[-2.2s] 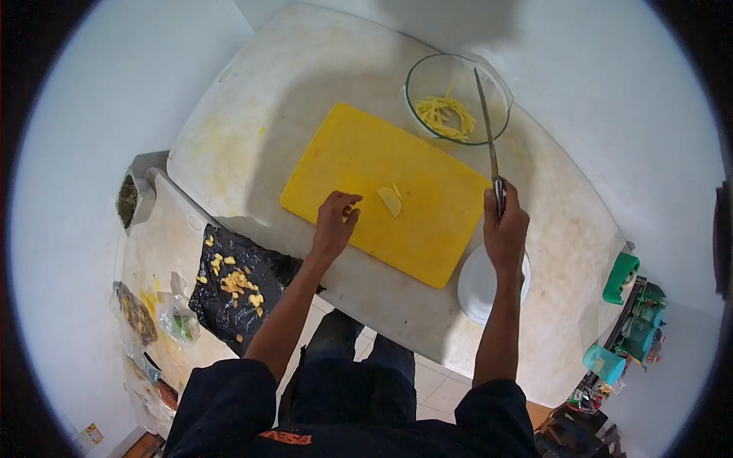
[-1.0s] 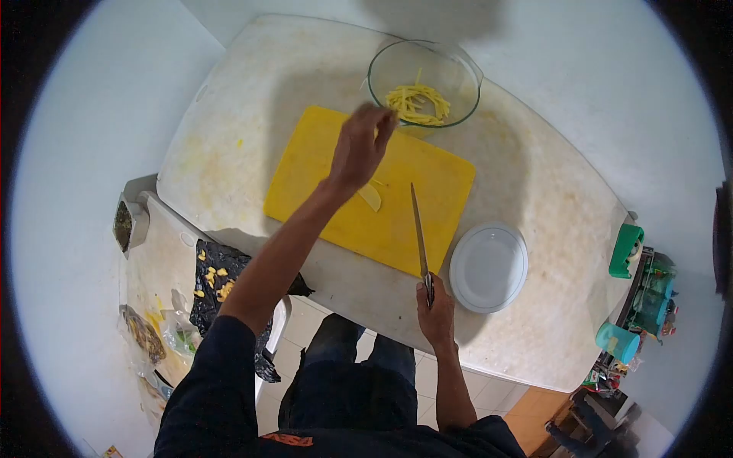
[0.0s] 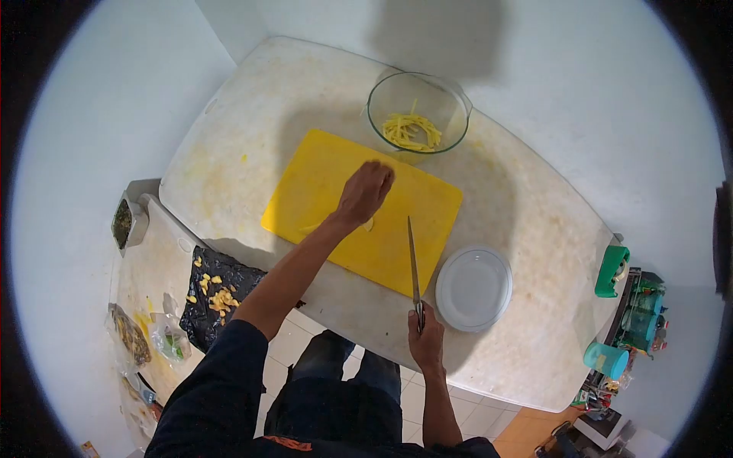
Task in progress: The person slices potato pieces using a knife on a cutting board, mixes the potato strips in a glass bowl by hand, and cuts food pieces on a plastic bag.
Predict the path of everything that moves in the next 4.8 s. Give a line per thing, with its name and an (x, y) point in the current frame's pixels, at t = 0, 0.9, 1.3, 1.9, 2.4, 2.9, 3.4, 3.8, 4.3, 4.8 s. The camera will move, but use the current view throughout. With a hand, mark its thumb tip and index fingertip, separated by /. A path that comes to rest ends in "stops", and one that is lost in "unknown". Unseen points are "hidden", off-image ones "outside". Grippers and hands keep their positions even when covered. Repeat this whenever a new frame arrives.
kitchen knife: (413, 275) (406, 276) (389, 278) (387, 274) (369, 262) (368, 261) (368, 261) (368, 261) (371, 270) (385, 285)
flat half-moon potato slice: (369, 224) (364, 222) (363, 234) (356, 233) (354, 241) (354, 241) (356, 242) stops
left hand: (391, 178)/(388, 174) (360, 223)/(360, 210) (359, 238)/(355, 226) (359, 237)/(347, 230) (357, 248)/(357, 228) stops
right hand: (413, 313)/(419, 304) (406, 312)/(412, 303) (391, 312)/(396, 304) (388, 311)/(393, 302) (377, 303)/(386, 292) (375, 303)/(386, 290) (371, 305)/(383, 297) (372, 304)/(385, 292) (374, 308)/(386, 299) (384, 327)/(393, 325)

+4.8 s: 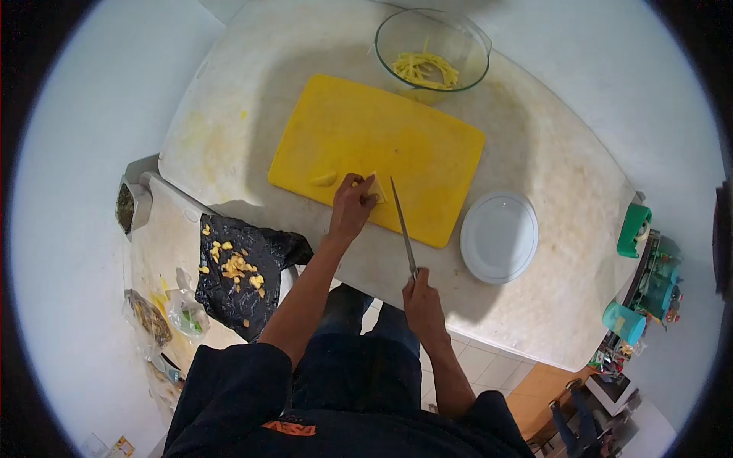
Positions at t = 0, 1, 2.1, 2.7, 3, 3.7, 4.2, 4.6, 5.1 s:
kitchen knife: (407, 236) (392, 227) (400, 264) (390, 226) (389, 225) (398, 260) (389, 226) (385, 222) (391, 245)
right hand: (408, 282)/(416, 279) (394, 260)/(404, 257) (405, 303)/(414, 299) (392, 259)/(403, 256) (391, 261)/(404, 252) (402, 298)/(414, 289) (391, 262)/(404, 257) (390, 258)/(401, 255) (396, 289)/(410, 275)

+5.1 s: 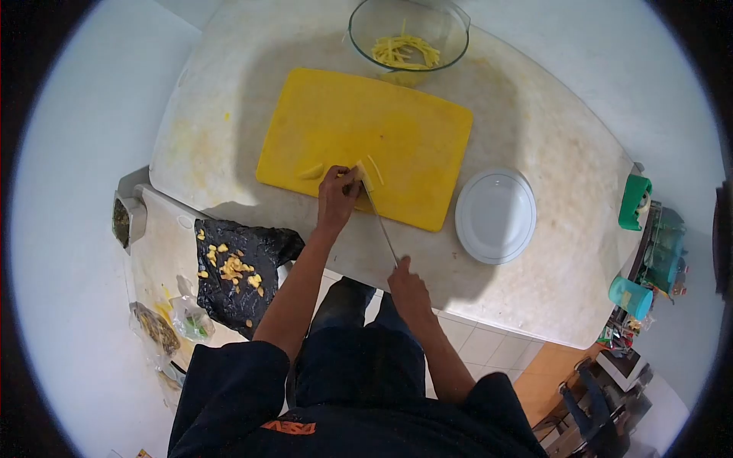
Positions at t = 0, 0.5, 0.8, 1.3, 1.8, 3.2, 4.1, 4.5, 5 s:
kitchen knife: (385, 232) (382, 215) (377, 215) (376, 214) (372, 210) (363, 195) (374, 220) (369, 210) (383, 241)
right hand: (394, 276)/(407, 262) (390, 257)/(400, 253) (384, 250)/(394, 248) (383, 251)/(396, 240) (378, 247)/(392, 232) (373, 237)/(388, 219) (378, 252)/(389, 250) (375, 245)/(387, 240) (390, 280)/(402, 270)

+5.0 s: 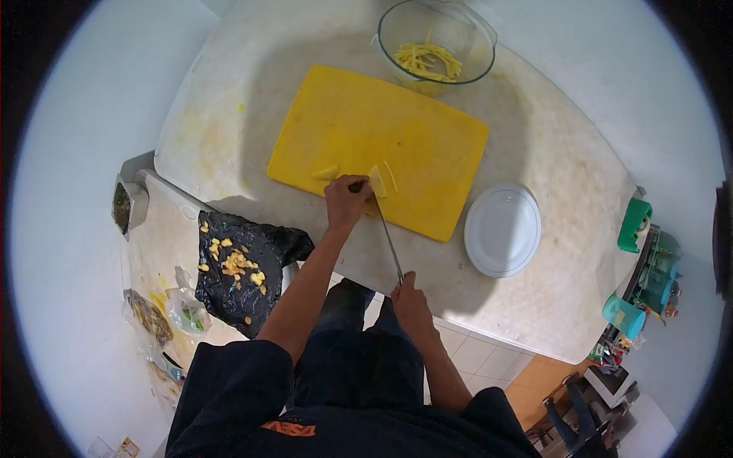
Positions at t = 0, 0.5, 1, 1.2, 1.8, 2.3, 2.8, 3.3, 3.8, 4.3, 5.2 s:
kitchen knife: (392, 247) (423, 231) (382, 214) (390, 203) (487, 82) (469, 103) (403, 218) (432, 233) (407, 212) (387, 201) (385, 201)
flat half-moon potato slice: (378, 182) (377, 181) (372, 176) (379, 164) hidden hidden hidden hidden hidden hidden hidden
thick potato wedge: (326, 173) (326, 173) (326, 173) (326, 173) (326, 173) (329, 173) (355, 184) (371, 192) stops
left hand: (367, 184)/(363, 178) (361, 179)/(358, 171) (359, 176)/(359, 169) (352, 165)/(351, 157) (328, 169)/(323, 153) (323, 184)/(320, 166) (352, 191)/(344, 185) (373, 195)/(377, 182) (378, 193)/(373, 182) (374, 194)/(374, 184) (373, 197)/(374, 188)
right hand: (397, 287)/(409, 278) (429, 264)/(433, 258) (393, 243)/(397, 234) (403, 238)/(406, 225) (485, 126)/(494, 104) (471, 156)/(478, 139) (413, 263)/(418, 246) (441, 276)/(444, 258) (418, 254)/(423, 237) (405, 245)/(409, 223) (407, 245)/(413, 230)

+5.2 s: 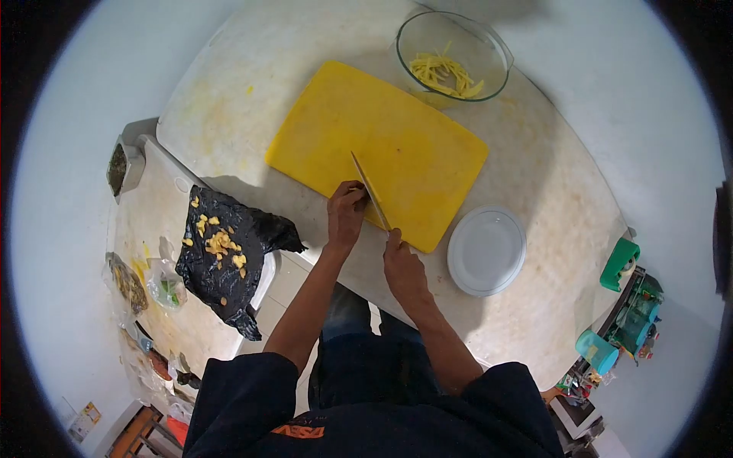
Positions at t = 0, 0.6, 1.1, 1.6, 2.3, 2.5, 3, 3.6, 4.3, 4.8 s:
kitchen knife: (376, 204) (374, 203) (374, 203) (375, 201) (373, 195) (372, 191) (378, 192) (399, 249) (422, 243) (443, 246)
thick potato wedge: (366, 198) (365, 199) (367, 199) (367, 199) (368, 198) (368, 198) (369, 195) (371, 189) (412, 190) (410, 194)
left hand: (364, 199)/(367, 190) (364, 200)/(366, 191) (364, 199)/(366, 189) (365, 200)/(367, 188) (365, 202)/(367, 191) (364, 200)/(369, 189) (364, 196)/(368, 184) (367, 195)/(369, 184) (397, 186)/(399, 181) (403, 198)/(402, 192)
right hand: (391, 250)/(399, 237) (386, 247)/(395, 238) (387, 247)/(396, 240) (387, 250)/(397, 237) (386, 243)/(395, 227) (383, 236)/(393, 221) (388, 228)/(395, 224) (408, 286)/(417, 278) (433, 254)/(415, 272) (449, 260)/(431, 274)

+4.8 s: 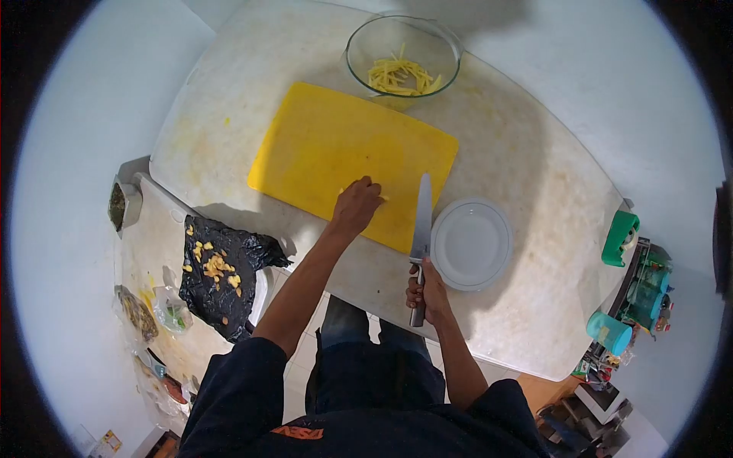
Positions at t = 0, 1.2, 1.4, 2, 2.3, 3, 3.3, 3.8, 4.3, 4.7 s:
kitchen knife: (420, 244) (382, 223) (381, 222) (380, 222) (379, 221) (382, 221) stops
thick potato wedge: (381, 198) (374, 211) (374, 211) (373, 210) (373, 210) (375, 210) (375, 209) (374, 200) stops
right hand: (428, 258)/(413, 273) (390, 267)/(400, 255) (389, 267)/(401, 253) (387, 268)/(400, 252) (387, 270)/(398, 252) (394, 269)/(403, 253) (389, 268)/(400, 251) (389, 273)/(400, 251) (387, 267)/(398, 250) (391, 260)/(402, 249)

